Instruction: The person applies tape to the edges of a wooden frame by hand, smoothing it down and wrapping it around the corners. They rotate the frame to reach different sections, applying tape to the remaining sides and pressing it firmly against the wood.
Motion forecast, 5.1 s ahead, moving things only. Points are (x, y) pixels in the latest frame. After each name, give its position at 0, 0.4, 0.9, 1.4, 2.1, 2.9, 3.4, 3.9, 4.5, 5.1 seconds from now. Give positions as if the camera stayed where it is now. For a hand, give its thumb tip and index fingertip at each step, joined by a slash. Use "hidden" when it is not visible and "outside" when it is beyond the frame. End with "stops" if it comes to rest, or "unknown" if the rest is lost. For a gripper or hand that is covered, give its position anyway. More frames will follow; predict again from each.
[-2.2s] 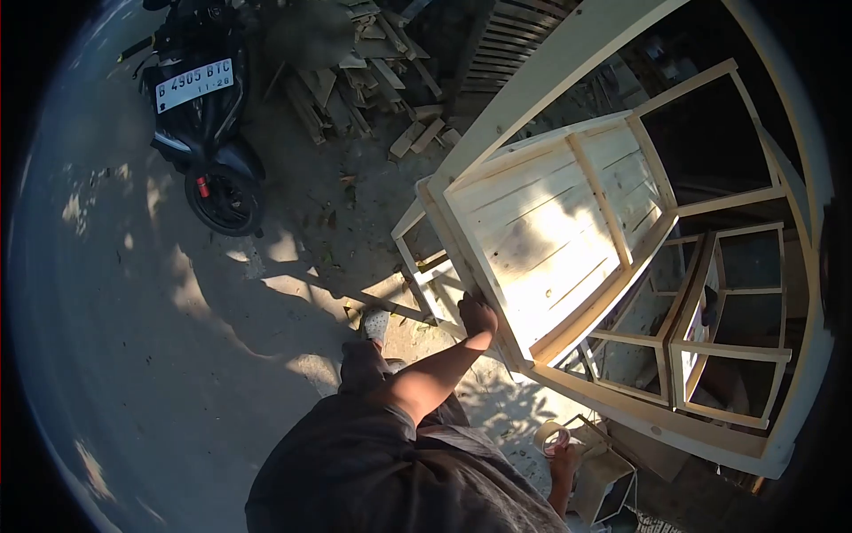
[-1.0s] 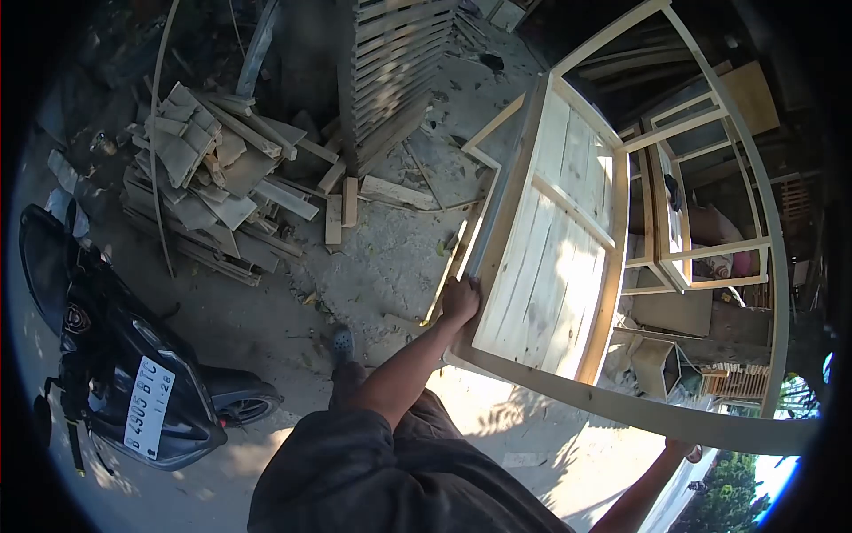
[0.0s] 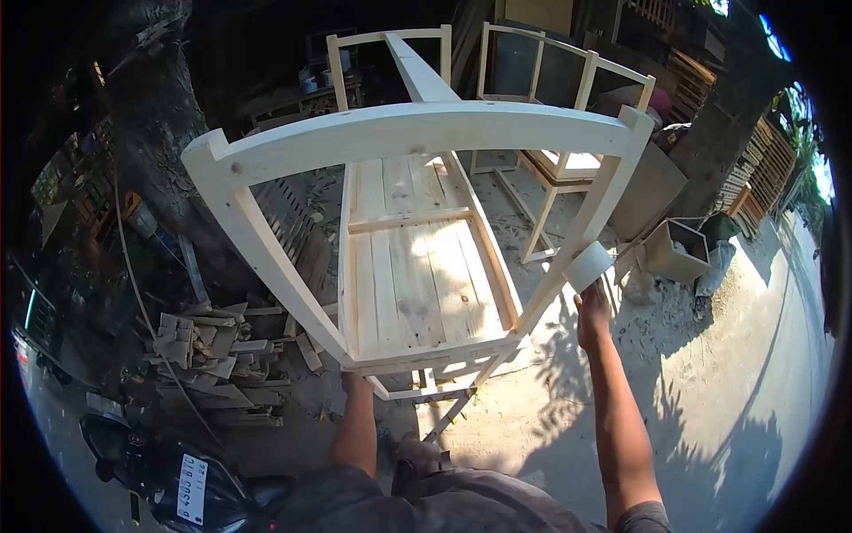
roll of white masking tape: (587, 266) (595, 280) (595, 238) (606, 193) (540, 127) (516, 97) (509, 85) (468, 87) (471, 107) (472, 122)
left hand: (348, 357)/(353, 357) (430, 341)/(433, 342) (491, 353)/(490, 356) (574, 233)/(568, 238) (546, 134)/(540, 135) (515, 98)/(513, 99) (505, 86)/(505, 85) (467, 86)/(466, 87) (466, 97)/(465, 98) (466, 110)/(466, 111)
right hand: (589, 274)/(585, 262) (600, 277)/(583, 269) (603, 232)/(589, 237) (611, 192)/(604, 197) (551, 126)/(547, 123) (519, 97)/(519, 94) (507, 85)/(513, 83) (463, 84)/(471, 87) (464, 113)/(472, 112) (475, 130)/(477, 127)

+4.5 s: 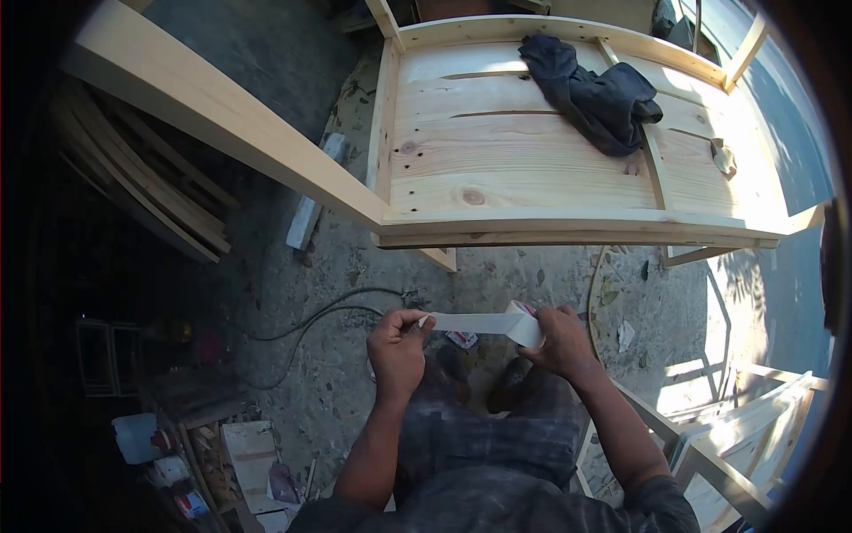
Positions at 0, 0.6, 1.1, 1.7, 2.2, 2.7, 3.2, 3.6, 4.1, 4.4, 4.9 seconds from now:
roll of white masking tape: (524, 324) (516, 308) (483, 298) (479, 279) (497, 279) (525, 280) (523, 276) (526, 272) (528, 274) (536, 274) (554, 277)
left hand: (428, 317)/(422, 318) (403, 288)/(400, 284) (379, 255)/(377, 252) (386, 253)/(383, 252) (413, 257)/(406, 251) (432, 256)/(423, 248) (427, 251)/(424, 252) (419, 249)/(410, 251) (478, 264)/(474, 238) (505, 259)/(504, 245) (547, 243)/(530, 243)
right hand: (526, 354)/(535, 320) (523, 297)/(534, 292) (484, 303)/(475, 293) (476, 281)/(462, 272) (498, 276)/(492, 266) (514, 277)/(516, 267) (511, 271)/(512, 263) (509, 269)/(508, 257) (507, 271)/(508, 258) (511, 275)/(511, 267) (556, 278)/(562, 274)

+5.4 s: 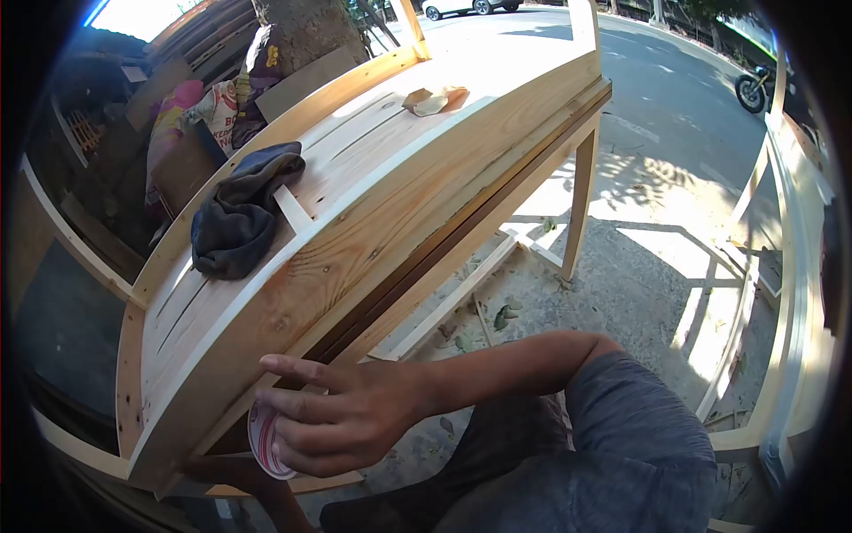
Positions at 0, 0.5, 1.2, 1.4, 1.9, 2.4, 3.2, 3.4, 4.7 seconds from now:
roll of white masking tape: (282, 433) (310, 402) (350, 370) (362, 370) (424, 309) (453, 273) (529, 205) (517, 206) (580, 134)
left hand: (239, 429)/(188, 466) (250, 425)/(188, 459) (262, 423)/(191, 451) (265, 426)/(191, 453) (262, 432)/(190, 457) (262, 427)/(192, 459) (262, 434)/(197, 463) (265, 434)/(199, 463) unknown
right hand: (306, 448)/(286, 438) (334, 396)/(320, 376) (351, 341)/(331, 311) (339, 337)/(340, 289) (427, 271)/(461, 242) (462, 230)/(496, 204) (531, 187)/(563, 165) (510, 186)/(535, 170) (571, 122)/(586, 112)

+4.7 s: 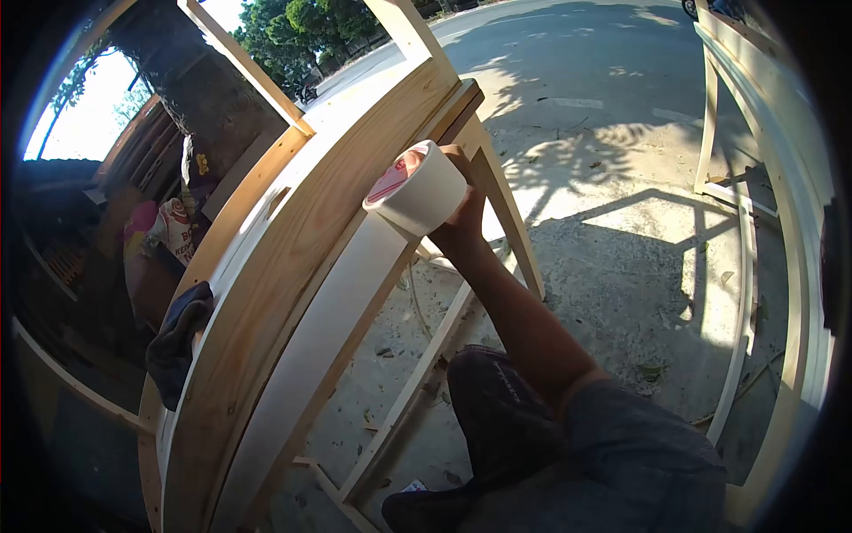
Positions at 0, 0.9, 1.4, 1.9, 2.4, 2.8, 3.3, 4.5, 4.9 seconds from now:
roll of white masking tape: (415, 189) hidden hidden hidden (517, 81) (508, 95) (503, 74) hidden hidden

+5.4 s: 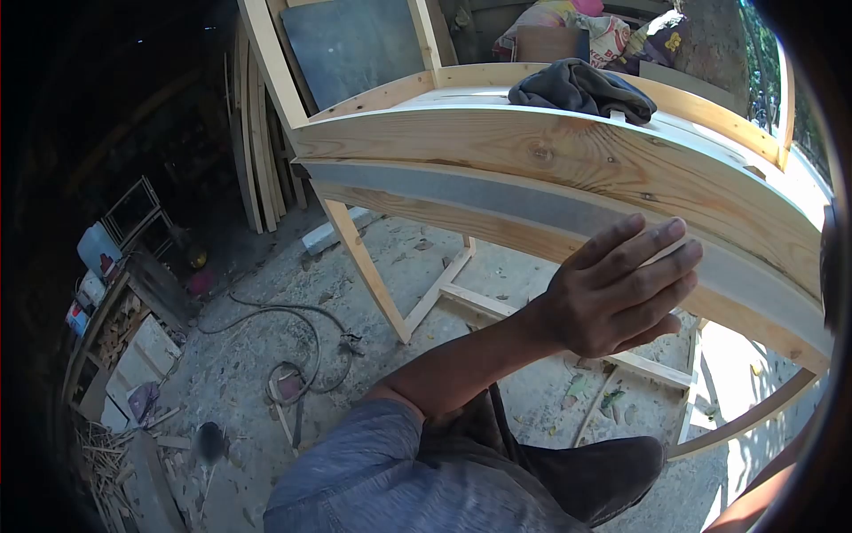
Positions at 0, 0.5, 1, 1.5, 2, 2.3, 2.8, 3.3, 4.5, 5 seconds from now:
left hand: (660, 331)/(676, 270) (526, 229)/(540, 177) (348, 177)/(339, 152) (534, 228)/(531, 170) (780, 318)/(808, 279) unknown

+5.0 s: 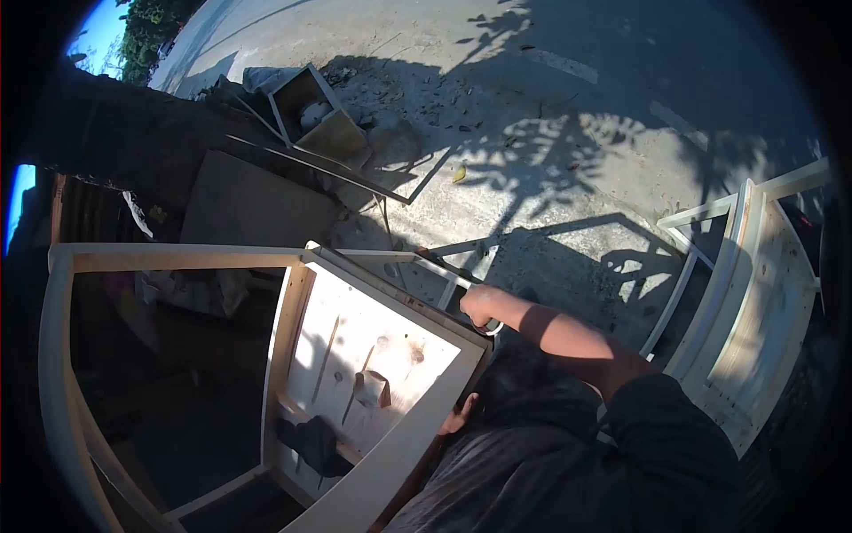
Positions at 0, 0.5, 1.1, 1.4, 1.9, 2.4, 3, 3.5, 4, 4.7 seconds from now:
roll of white masking tape: (487, 320) (469, 289) (474, 285) (451, 265) (419, 253) (383, 255) (366, 231) (351, 224) (329, 221) (304, 225)
left hand: (479, 397)/(462, 384) (491, 372)/(470, 386) (480, 275)/(480, 285) (457, 256)/(465, 268) (425, 243)/(423, 260) (406, 244)/(393, 249) (385, 233)/(371, 236) (368, 238)/(358, 232) (342, 232)/(332, 230) (317, 229)/(317, 226)
right hand: (484, 321)/(475, 316) (464, 274)/(451, 278) (461, 287)/(455, 298) (439, 263)/(433, 264) (398, 242)/(402, 252) (384, 230)/(383, 244) (370, 217)/(363, 227) (356, 204)/(346, 212) (338, 204)/(325, 213) (316, 219)/(301, 217)

